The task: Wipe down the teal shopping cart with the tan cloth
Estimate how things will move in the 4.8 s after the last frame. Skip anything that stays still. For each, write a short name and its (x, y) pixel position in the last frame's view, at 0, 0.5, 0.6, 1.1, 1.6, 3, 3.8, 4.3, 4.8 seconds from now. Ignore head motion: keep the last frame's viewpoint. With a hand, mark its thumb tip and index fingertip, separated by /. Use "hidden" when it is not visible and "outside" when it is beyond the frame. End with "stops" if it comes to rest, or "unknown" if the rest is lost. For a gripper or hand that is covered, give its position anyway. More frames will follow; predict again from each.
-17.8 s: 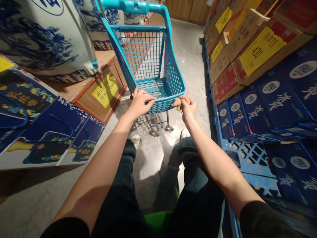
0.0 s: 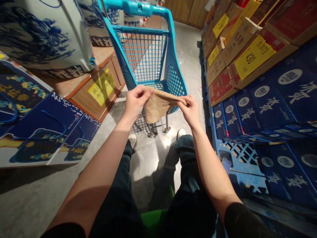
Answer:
tan cloth: (158, 104) (165, 102) (166, 103) (168, 106) (167, 102) (159, 109) (156, 118) (162, 117) (180, 112)
left hand: (155, 89)/(151, 95) (159, 97)/(156, 85) (159, 99)/(157, 85) (164, 106)/(167, 89) (156, 100)/(151, 77) (156, 106)/(160, 99) (152, 105)/(152, 109) stops
right hand: (174, 102)/(178, 100) (178, 95)/(180, 100) (177, 96)/(180, 98) (174, 100)/(180, 102) (177, 100)/(181, 96) (156, 119)/(158, 109) (158, 123)/(156, 122) (161, 121)/(161, 125) (182, 108)/(187, 110)

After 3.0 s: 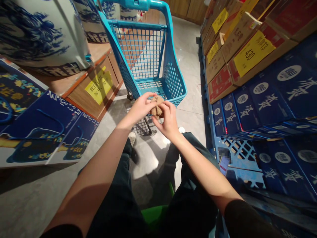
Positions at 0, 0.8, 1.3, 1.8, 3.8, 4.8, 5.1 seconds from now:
tan cloth: (158, 107) (155, 116) (161, 115) (179, 110) (174, 104) (158, 111) (154, 121)
left hand: (155, 104)/(158, 97) (151, 103)/(150, 107) (152, 104)/(152, 108) (152, 105)/(150, 109) (152, 104)/(149, 112) stops
right hand: (154, 117)/(156, 107) (157, 121)/(155, 120) (160, 119)/(160, 123) (181, 106)/(185, 108) (163, 112)/(169, 112) (150, 118)/(148, 122) (154, 123)/(152, 125)

